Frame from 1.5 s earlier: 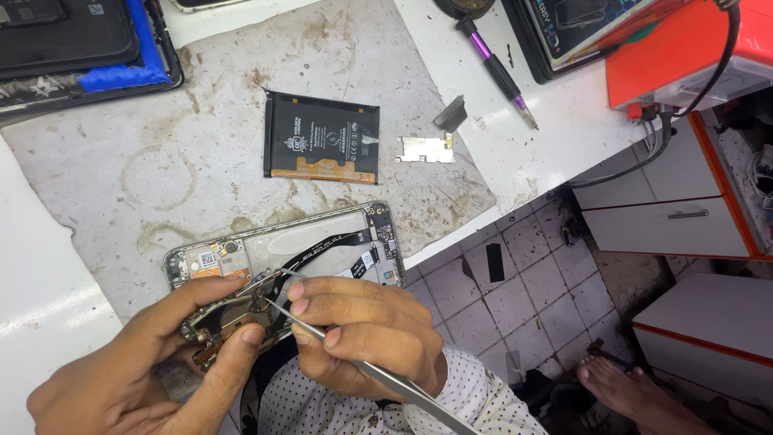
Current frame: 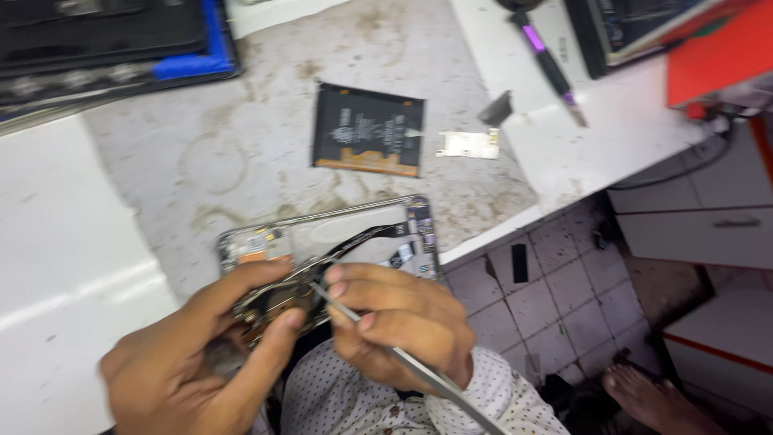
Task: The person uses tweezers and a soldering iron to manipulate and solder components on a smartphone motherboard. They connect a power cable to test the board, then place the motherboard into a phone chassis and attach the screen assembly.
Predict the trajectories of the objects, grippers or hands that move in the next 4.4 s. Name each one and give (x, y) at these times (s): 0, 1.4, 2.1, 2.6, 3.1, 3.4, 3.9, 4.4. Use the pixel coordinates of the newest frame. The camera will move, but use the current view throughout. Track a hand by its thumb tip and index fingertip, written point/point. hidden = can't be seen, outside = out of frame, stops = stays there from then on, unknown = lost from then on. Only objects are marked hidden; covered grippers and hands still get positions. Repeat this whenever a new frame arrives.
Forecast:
left hand: (297, 310)/(272, 258) (283, 311)/(263, 259) (286, 308)/(266, 256) (290, 304)/(266, 252) (284, 310)/(269, 260) (283, 311)/(269, 260) (282, 312)/(267, 263) (290, 304)/(266, 253)

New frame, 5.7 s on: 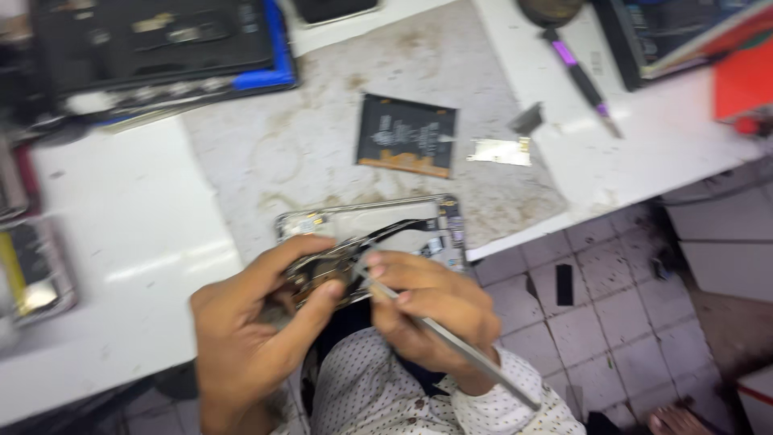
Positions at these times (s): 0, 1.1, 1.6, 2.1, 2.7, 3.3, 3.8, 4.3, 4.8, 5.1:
metal tweezers: (449, 338) (438, 329) (435, 328) (435, 330) (432, 319) stops
left hand: (335, 283)/(321, 237) (320, 279)/(309, 227) (320, 276)/(310, 226) (322, 275)/(313, 225) (330, 274)/(315, 225) stops
right hand: (373, 296)/(407, 291) (369, 282)/(402, 279) (365, 277)/(399, 276) (361, 279)/(394, 277) (374, 276)/(406, 276) (380, 274)/(411, 278) stops

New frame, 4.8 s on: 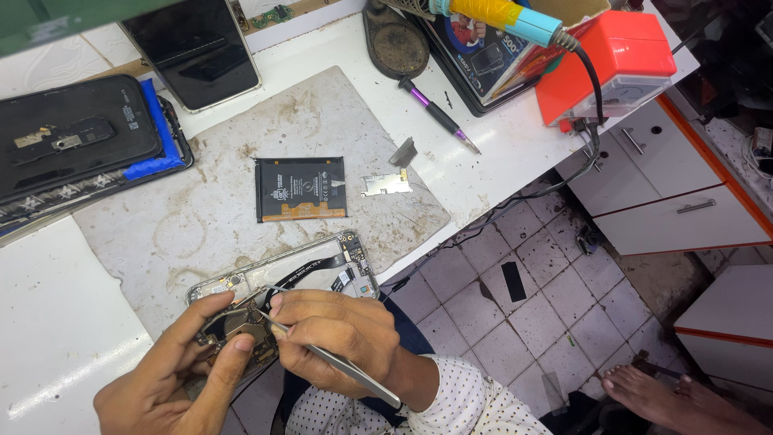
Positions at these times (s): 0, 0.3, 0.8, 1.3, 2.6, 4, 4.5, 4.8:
left hand: (244, 339)/(222, 295) (242, 338)/(220, 295) (236, 340)/(217, 295) (236, 343)/(214, 289) (235, 346)/(218, 301) (232, 348)/(215, 299) (234, 353)/(215, 299) (240, 348)/(222, 296)

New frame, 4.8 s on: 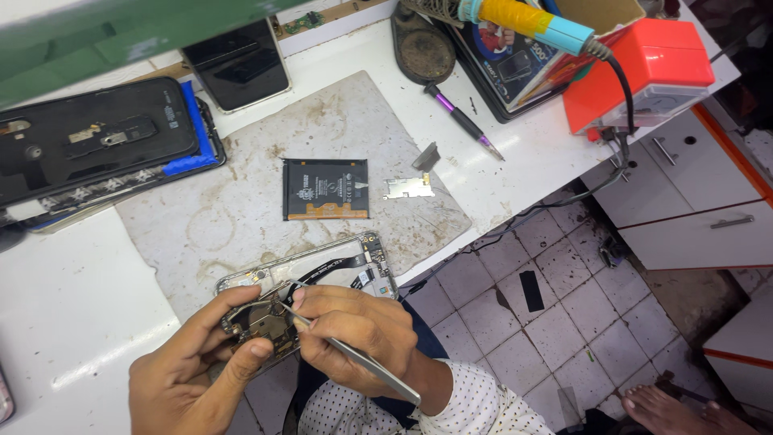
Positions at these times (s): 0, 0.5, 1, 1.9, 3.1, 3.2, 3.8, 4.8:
smartphone motherboard: (265, 323) (239, 327) (239, 324) (241, 324) (238, 324) (239, 325) (243, 321) (307, 321)
metal tweezers: (350, 353) (344, 362) (347, 359) (349, 360) (344, 362) (345, 362) (347, 359) (390, 280)
left hand: (265, 340)/(250, 289) (243, 350)/(232, 299) (244, 344)/(234, 293) (239, 334)/(237, 291) (236, 334)/(235, 294) (237, 334)/(236, 294) (239, 334)/(236, 291) (249, 355)/(257, 303)
right hand: (295, 326)/(316, 320) (278, 326)/(304, 321) (280, 326)/(307, 316) (281, 327)/(308, 317) (277, 330)/(304, 320) (278, 329)/(304, 320) (286, 324)/(312, 319) (351, 318)/(352, 306)

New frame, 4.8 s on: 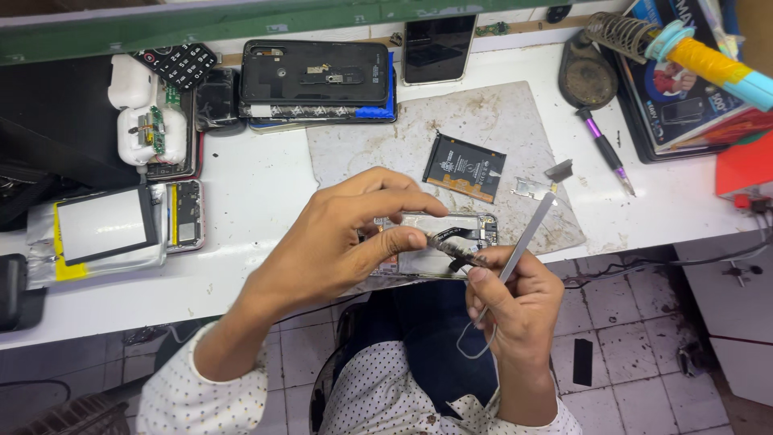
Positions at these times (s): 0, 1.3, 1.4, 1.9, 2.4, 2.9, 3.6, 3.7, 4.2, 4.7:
smartphone motherboard: (452, 250) (466, 193) (465, 189) (466, 191) (467, 202) stops
metal tweezers: (521, 250) (586, 236) (586, 233) (575, 231) (576, 226) (584, 210) (586, 200) (586, 202) (586, 217) (546, 257)
grey power test lead with red clip: (471, 344) (530, 255) (536, 253) (560, 281) (538, 259) (531, 247) (529, 235) (528, 235) (550, 253) (502, 303)
left hand: (424, 244)/(436, 213) (456, 193)/(454, 181) (455, 189)/(452, 180) (455, 191)/(458, 173) (453, 195)/(463, 176) (457, 198)/(466, 184) (456, 203)/(473, 183) (460, 202)/(474, 185) stops
right hand: (476, 270)/(477, 262) (565, 244)/(556, 228) (569, 241)/(556, 230) (581, 247)/(556, 262) (562, 237)/(562, 225) (559, 218)/(577, 203) (553, 204)/(575, 190) (559, 206)/(581, 192) (577, 231)/(577, 210) (522, 279)/(520, 257)

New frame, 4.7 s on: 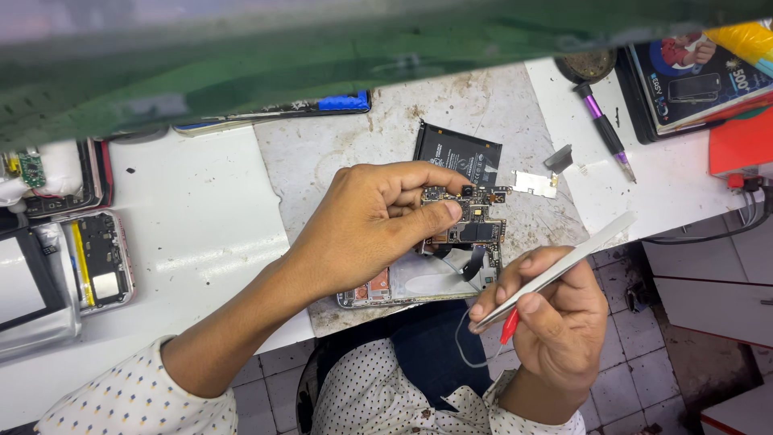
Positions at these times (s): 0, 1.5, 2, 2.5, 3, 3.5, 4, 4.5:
smartphone motherboard: (469, 219) (507, 206) stops
metal tweezers: (556, 269) (580, 221) stops
grey power test lead with red clip: (508, 326) (526, 287) (520, 277) stops
left hand: (455, 210)/(465, 186) (468, 259)/(465, 231) (463, 254)/(453, 238) (465, 243)/(461, 234) (463, 240)/(461, 234) stops
right hand: (529, 297)/(524, 269) (533, 251)/(536, 227) (529, 243)/(535, 227) stops

